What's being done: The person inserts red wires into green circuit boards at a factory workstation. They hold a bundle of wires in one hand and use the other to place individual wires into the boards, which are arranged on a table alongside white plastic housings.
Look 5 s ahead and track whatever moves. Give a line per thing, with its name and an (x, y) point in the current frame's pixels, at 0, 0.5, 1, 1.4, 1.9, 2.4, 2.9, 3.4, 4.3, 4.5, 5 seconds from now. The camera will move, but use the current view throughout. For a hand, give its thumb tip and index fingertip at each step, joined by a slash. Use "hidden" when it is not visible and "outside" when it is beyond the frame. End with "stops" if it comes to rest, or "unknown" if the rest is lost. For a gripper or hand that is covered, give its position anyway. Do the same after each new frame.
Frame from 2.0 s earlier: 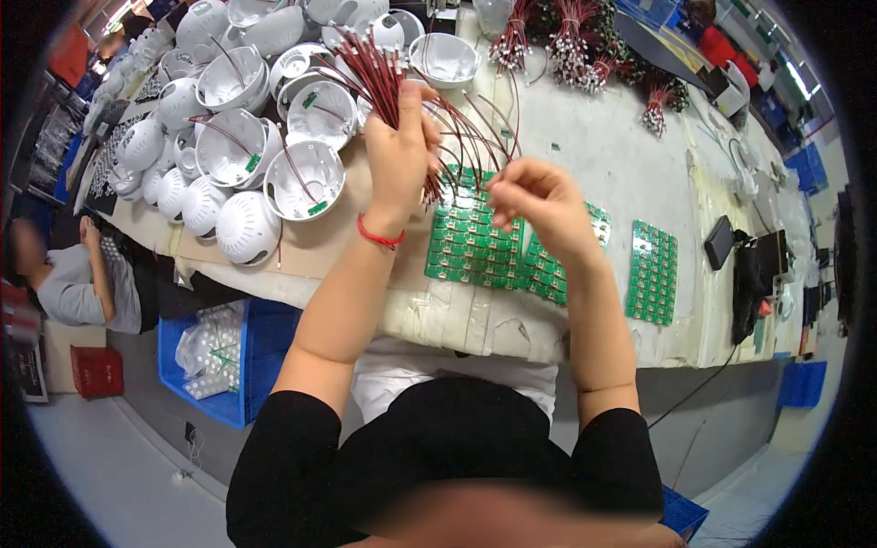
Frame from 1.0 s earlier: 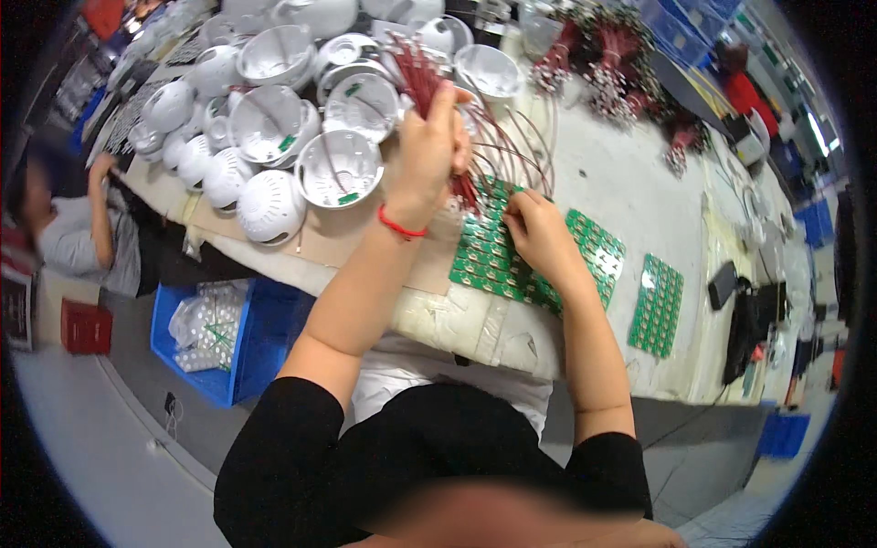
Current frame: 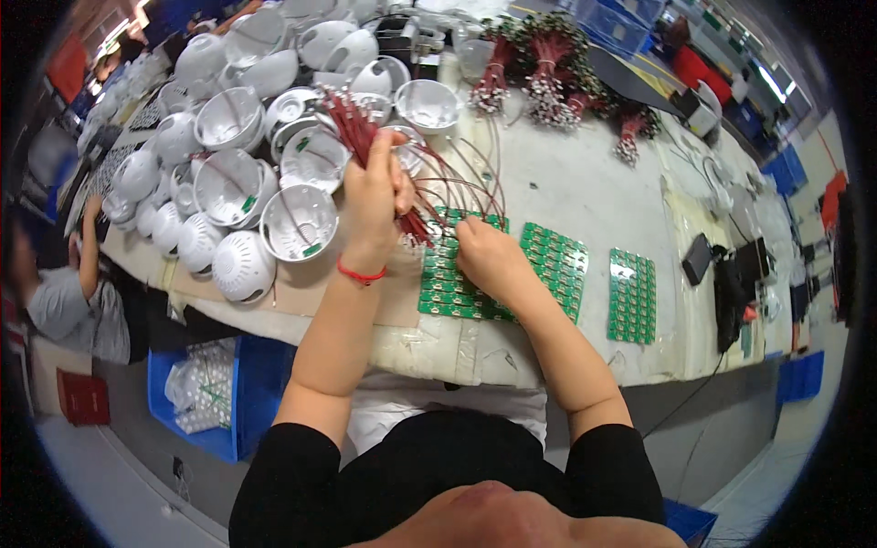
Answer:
bundle of red wires: (375, 164) (378, 167) (375, 168) (373, 165) (383, 168) (399, 170) (371, 168) (386, 172) (357, 166) (359, 167) (372, 169)
single red wire: hidden hidden hidden hidden hidden (442, 183) (574, 186) (476, 190) stops
left hand: (384, 132)/(405, 141) (385, 132)/(402, 140) (384, 131)/(402, 140) (384, 132)/(403, 139) (384, 132)/(404, 140) (411, 138)/(430, 149) (378, 131)/(395, 139) (395, 135)/(413, 144) (362, 128)/(381, 130) (362, 127)/(382, 133) (377, 130)/(398, 137)
right hand: (464, 247)/(468, 240) (461, 242)/(469, 238) (467, 240)/(474, 237) (469, 243)/(473, 240) (465, 234)/(473, 234) (470, 247)/(474, 248) (538, 213)/(534, 213) (486, 240)/(491, 239) stops

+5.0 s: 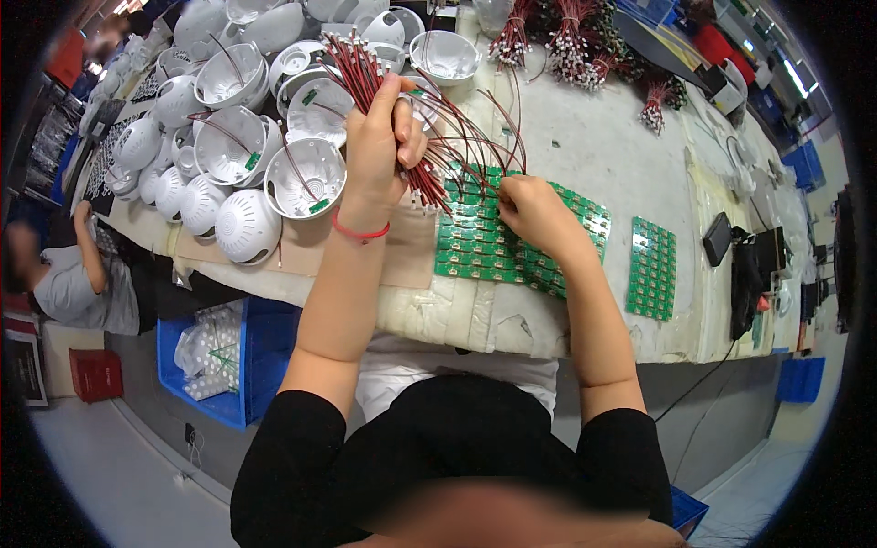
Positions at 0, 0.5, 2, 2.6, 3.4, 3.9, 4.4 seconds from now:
bundle of red wires: (386, 121) (409, 121) (417, 123) (425, 128) (428, 122) (429, 133) (434, 139)
single red wire: hidden hidden (581, 142) (478, 185) (467, 183) (471, 190) (472, 177)
left hand: (392, 80)/(414, 86) (419, 92)/(447, 107) (438, 94)/(451, 108) (450, 101)/(462, 116) stops
right hand: (507, 204)/(512, 202) (497, 190)/(515, 185) (551, 192)/(553, 195) (531, 207)/(531, 199) (531, 212)/(535, 203) (532, 212)/(533, 206) (526, 189)/(531, 200)

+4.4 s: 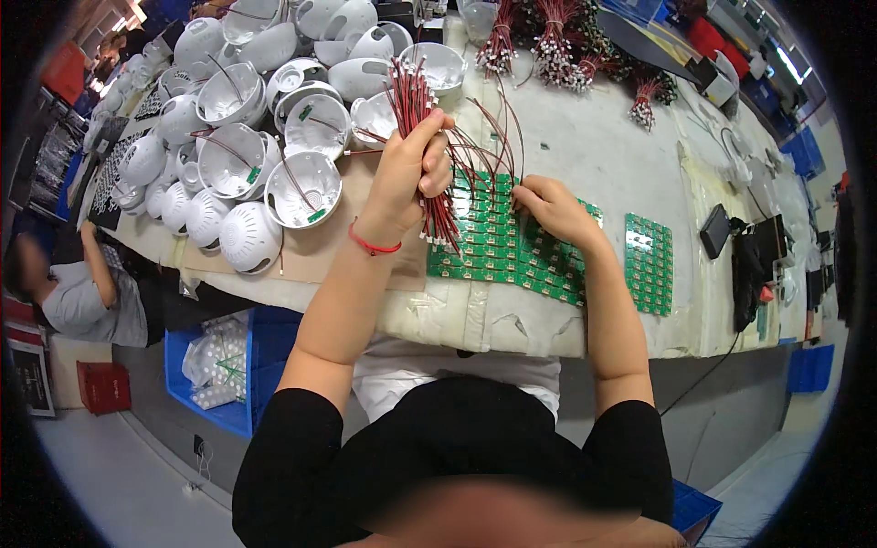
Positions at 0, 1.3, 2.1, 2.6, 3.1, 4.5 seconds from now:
bundle of red wires: (421, 148) (406, 125) (402, 141) (412, 141) (408, 142) (423, 151)
single red wire: hidden (454, 189) (535, 154) (513, 160) (502, 164) hidden
left hand: (434, 114)/(452, 126) (416, 103)/(440, 122) (419, 107)/(434, 123) (425, 111)/(440, 128) (425, 111)/(441, 126) (427, 113)/(448, 127)
right hand: (516, 192)/(523, 203) (494, 248)/(493, 233) (522, 203)/(525, 207) (515, 216)/(517, 212) (516, 216)/(518, 209) (470, 231)/(486, 232)

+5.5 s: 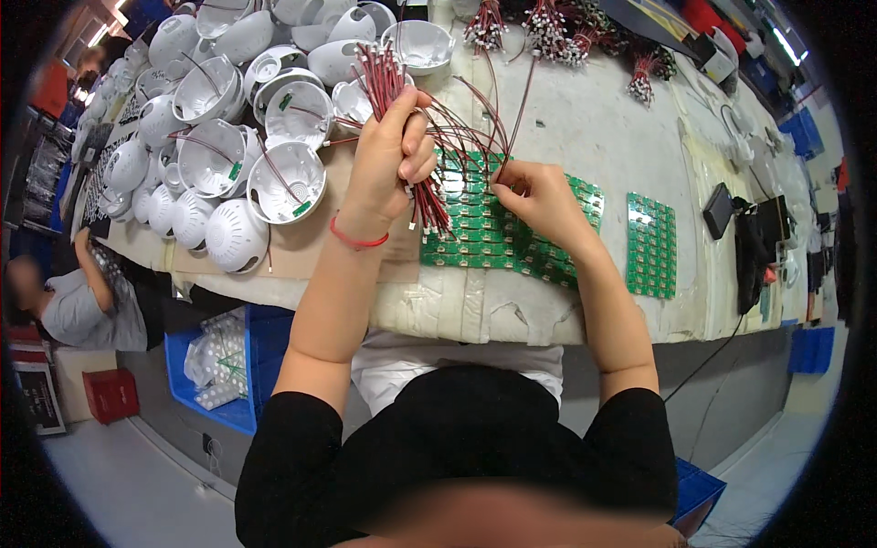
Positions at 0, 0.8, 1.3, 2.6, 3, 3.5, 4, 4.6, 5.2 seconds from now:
bundle of red wires: (403, 137) (407, 129) (414, 121) (410, 135) (417, 130) (401, 130) (398, 128) stops
single red wire: (522, 112) (491, 134) (526, 145) (499, 118) (499, 118) hidden hidden hidden hidden
single red wire: hidden hidden hidden hidden (436, 160) (545, 119) (451, 128) (457, 131) (457, 141)
right hand: (497, 190)/(500, 186) (499, 200)/(503, 194) (506, 197)/(506, 191) (477, 191)/(488, 193) (465, 213)/(474, 214) (534, 163)/(530, 170) (471, 184)/(473, 178) (476, 192)/(480, 184) (475, 194)/(480, 189)

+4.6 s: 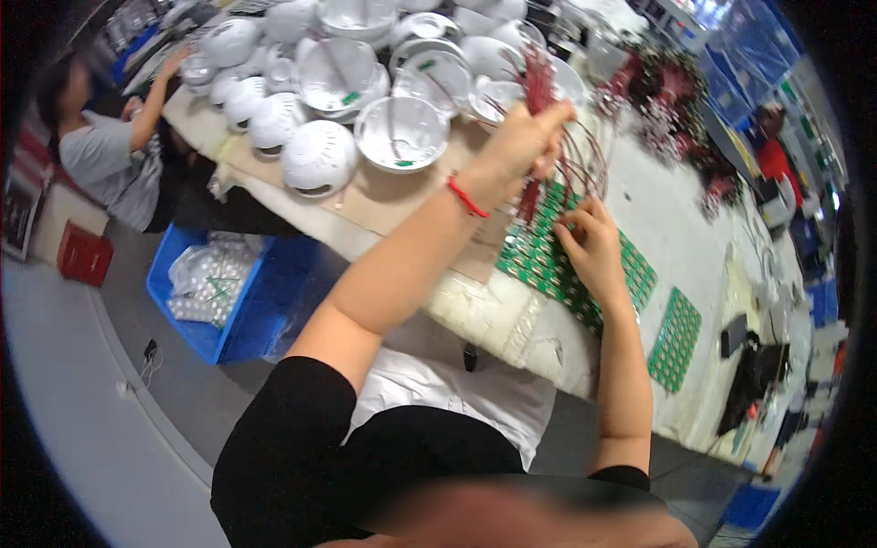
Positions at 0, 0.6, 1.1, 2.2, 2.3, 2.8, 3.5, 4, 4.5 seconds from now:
bundle of red wires: (537, 130) (537, 133) (527, 134) (524, 128) (519, 128) (518, 125) (515, 113) (515, 114) (519, 123)
single red wire: hidden hidden hidden hidden hidden (549, 177) (547, 159) stops
left hand: (570, 107)/(572, 127) (568, 109)/(573, 125) (558, 105)/(564, 120) (551, 95)/(560, 110) (547, 93)/(558, 106) (540, 85)/(550, 104) (542, 88)/(554, 102) (541, 91)/(555, 102) (545, 96)/(559, 106)
right hand: (560, 228)/(567, 223) (559, 230)/(564, 227) (557, 229)/(560, 225) (558, 223)/(565, 222) (549, 225)/(559, 222) (560, 250)/(559, 256) (548, 212)/(549, 207) (542, 212)/(548, 211) (540, 213)/(546, 211)

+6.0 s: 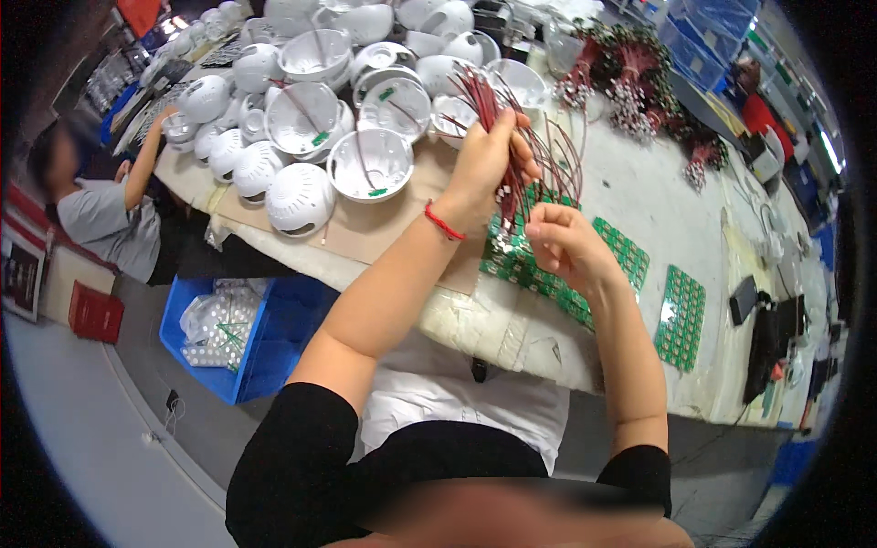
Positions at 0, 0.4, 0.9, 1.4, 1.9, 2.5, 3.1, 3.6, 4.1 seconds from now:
bundle of red wires: (497, 144) (491, 145) (468, 140) (470, 137) (473, 140) (472, 143) (481, 139) (472, 134) (473, 134)
single red wire: (515, 171) (514, 172) (593, 180) (516, 155) (510, 160) (516, 166) hidden hidden hidden
single red wire: hidden hidden hidden hidden hidden hidden (501, 179) (509, 173) (621, 161)
left hand: (506, 109)/(526, 124) (511, 111)/(525, 127) (484, 100)/(493, 97) (487, 100)/(497, 95) (488, 103)/(498, 98) (487, 102)/(499, 101) (492, 102)/(497, 133) (486, 99)/(499, 134) (496, 103)/(504, 104)
right hand: (527, 227)/(535, 229) (532, 225)/(533, 228) (542, 202)/(538, 201) (514, 223)/(520, 217) (511, 225)/(518, 220) (519, 224)/(531, 227) (519, 235)/(526, 233) (534, 222)/(528, 232) (603, 191)/(593, 195)

